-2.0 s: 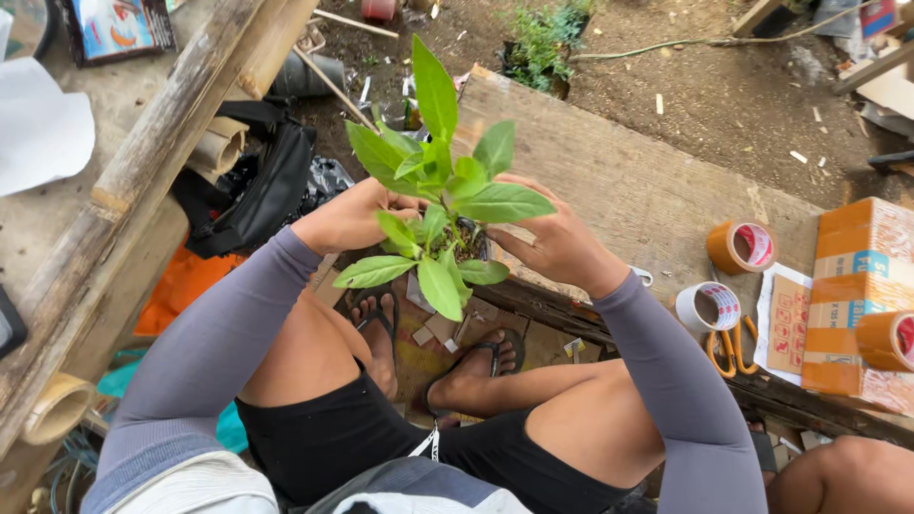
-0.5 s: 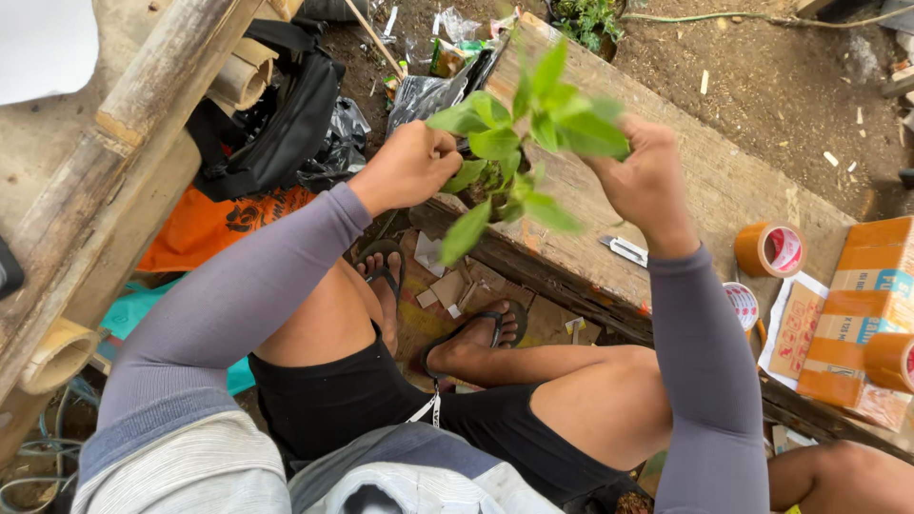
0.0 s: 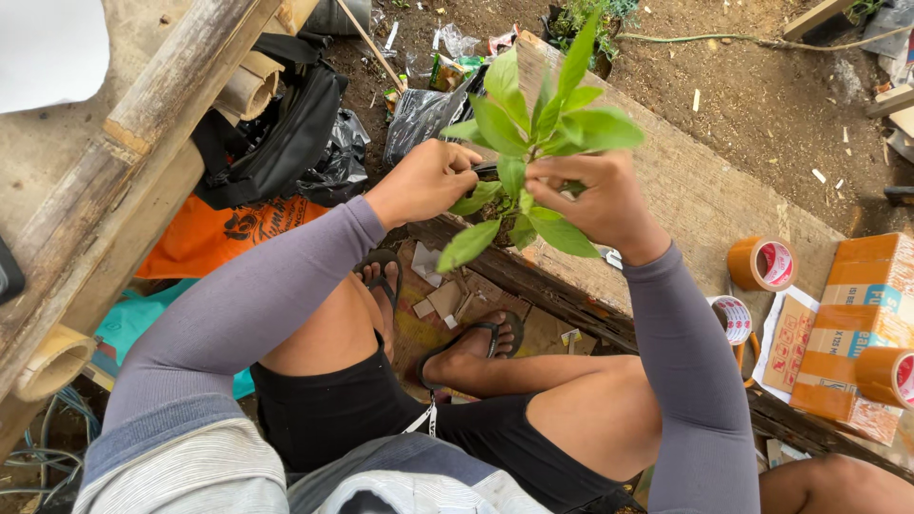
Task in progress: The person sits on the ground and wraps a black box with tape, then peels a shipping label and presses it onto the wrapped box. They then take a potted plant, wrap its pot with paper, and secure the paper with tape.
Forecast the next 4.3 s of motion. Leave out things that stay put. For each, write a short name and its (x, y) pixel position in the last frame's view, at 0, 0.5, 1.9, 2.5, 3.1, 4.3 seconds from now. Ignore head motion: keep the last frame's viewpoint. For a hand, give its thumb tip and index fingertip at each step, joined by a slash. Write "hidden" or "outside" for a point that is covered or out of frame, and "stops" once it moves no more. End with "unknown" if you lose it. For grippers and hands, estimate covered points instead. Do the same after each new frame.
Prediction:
green leafy plant in black pot: (511, 186) (506, 161) (524, 195) (509, 114) (492, 65) (495, 143)
left hand: (469, 178)/(456, 191) (468, 161)/(475, 183) (478, 189)/(478, 198) (479, 145)/(476, 170) (469, 108)/(477, 123) (463, 136)/(461, 155)
right hand: (534, 183)/(532, 169) (566, 170)/(563, 150) (542, 196)/(546, 194) (511, 185)/(514, 177) (470, 106)/(472, 110) (525, 189)/(535, 180)

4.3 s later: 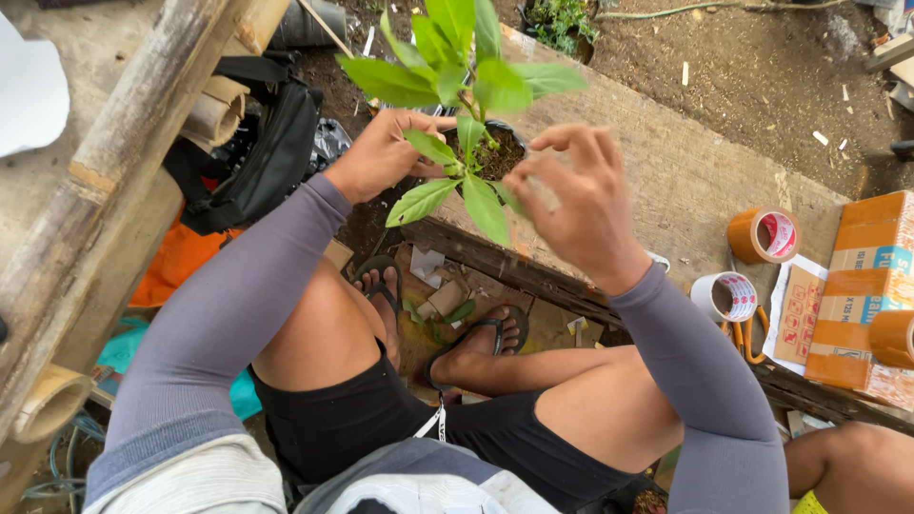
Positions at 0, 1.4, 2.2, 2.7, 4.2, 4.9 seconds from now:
green leafy plant in black pot: (474, 140) (481, 179) (469, 207) (477, 198) (484, 166) (473, 156)
left hand: (441, 136)/(441, 155) (448, 182)/(467, 159) (444, 187)/(466, 166) (444, 180)/(459, 170) (450, 167)/(445, 188) (435, 158)/(432, 173)
right hand: (504, 185)/(513, 175) (520, 214)/(527, 204) (523, 229)/(525, 197) (518, 216)/(507, 180) (495, 216)/(501, 205) (502, 215)/(498, 215)

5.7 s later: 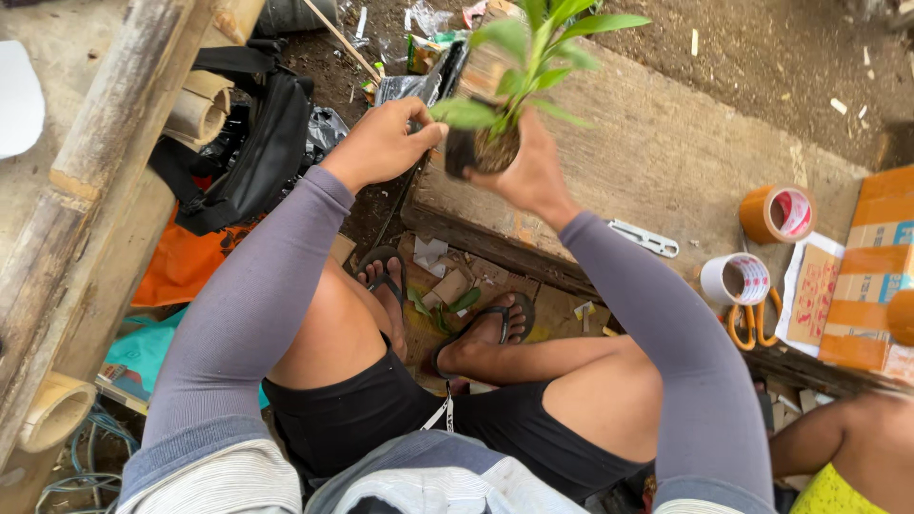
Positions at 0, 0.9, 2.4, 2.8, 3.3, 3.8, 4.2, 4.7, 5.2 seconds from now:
green leafy plant in black pot: (496, 126) outside stops
left hand: (441, 137)/(427, 138) (396, 168)/(395, 163) (475, 231)/(484, 191) (438, 199)/(429, 121) (431, 289)/(403, 188) (395, 248)/(362, 203) (408, 160)/(376, 104) (509, 124)/(522, 89) (355, 226)/(336, 198)
right hand: (467, 174)/(499, 106) (505, 189)/(507, 176) (584, 357)/(570, 365) (597, 323)/(590, 312) (583, 187)/(609, 163) (543, 187)/(547, 173) (606, 169)/(652, 139) (548, 193)/(563, 135) (570, 176)/(577, 160)

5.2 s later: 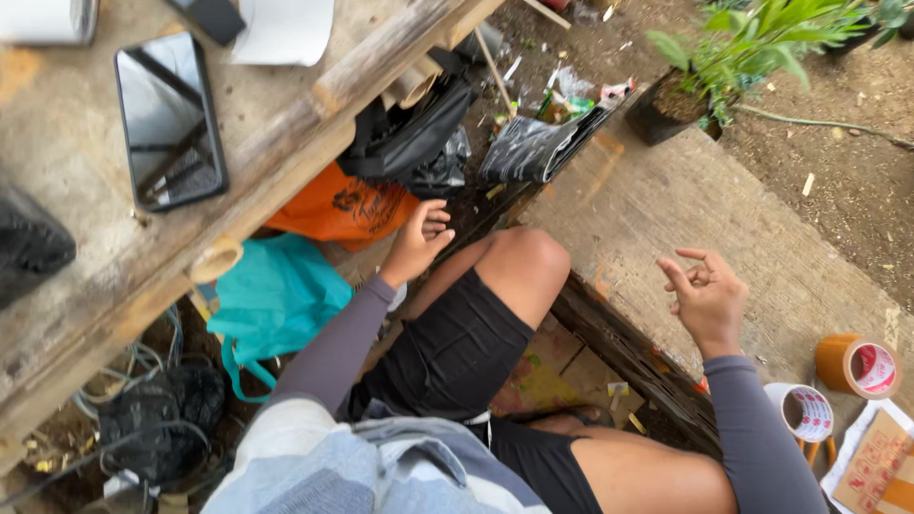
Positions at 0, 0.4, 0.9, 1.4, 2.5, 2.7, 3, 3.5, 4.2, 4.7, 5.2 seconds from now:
left hand: (455, 234)/(448, 205) (435, 275)/(427, 259) (611, 238)/(644, 198) (587, 241)/(623, 241) (724, 227)/(736, 186) (694, 223)/(704, 181) (673, 215)/(689, 168) (669, 208)/(683, 155) (679, 216)/(680, 199) (671, 202)/(671, 193) (676, 179)/(684, 153)
right hand: (667, 264)/(678, 252) (708, 265)/(700, 260) (576, 290)/(599, 244) (543, 267)/(559, 237) (711, 152)/(729, 157) (708, 157)/(730, 158) (708, 154)/(727, 163) (721, 149)/(763, 124) (710, 146)/(758, 120) (699, 158)/(719, 152) (695, 156)/(714, 149)

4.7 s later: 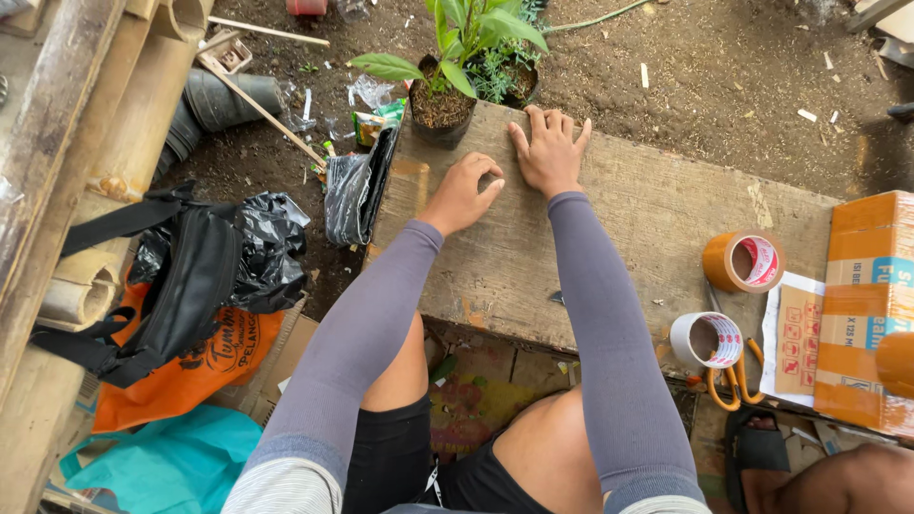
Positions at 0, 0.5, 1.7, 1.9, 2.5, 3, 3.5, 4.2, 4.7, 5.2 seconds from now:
left hand: (503, 184)/(500, 174) (494, 161)/(488, 130) (511, 181)/(506, 152) (498, 172)/(487, 110) (504, 176)/(504, 170) (504, 188)/(502, 185) (503, 187)/(501, 184) (506, 184)/(506, 182) (510, 186)/(508, 185) (516, 198)/(515, 193)
right hand: (510, 122)/(528, 103) (507, 120)/(524, 100) (513, 118)/(534, 96) (513, 117)/(533, 94) (513, 123)/(531, 102) (518, 122)/(533, 105) (515, 121)/(532, 103) (513, 102)/(526, 107) (520, 86)/(528, 96) outside

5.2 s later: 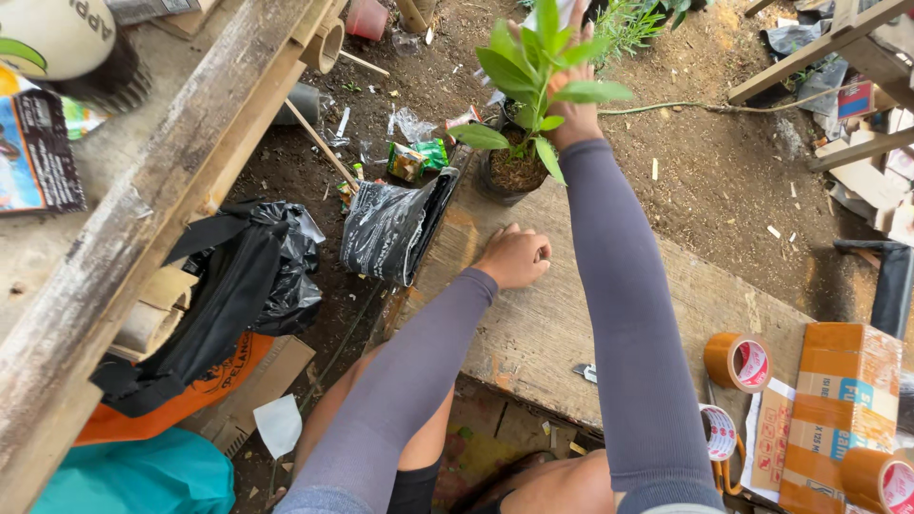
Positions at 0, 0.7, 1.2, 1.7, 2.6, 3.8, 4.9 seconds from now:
green leafy plant in black pot: (520, 150) (520, 150) (520, 150) (520, 150) (567, 238) (582, 290) (582, 290)
clear plastic bag: hidden (680, 175) (637, 352) outside (672, 361) (568, 394) (569, 371)
clear plastic bag: hidden (699, 163) (647, 340) outside hidden (616, 512) (616, 512)
left hand: (544, 264)/(542, 259) (562, 238)/(549, 209) (598, 367)/(607, 348) (571, 324)/(572, 304) (532, 236)/(524, 261) (541, 363)/(542, 354) (510, 286)/(512, 285)
right hand: (527, 49)/(525, 4) (689, 176)/(697, 153) (657, 360)/(689, 356) outside (775, 342)/(729, 338) (576, 393)/(585, 377) (645, 320)/(614, 339)

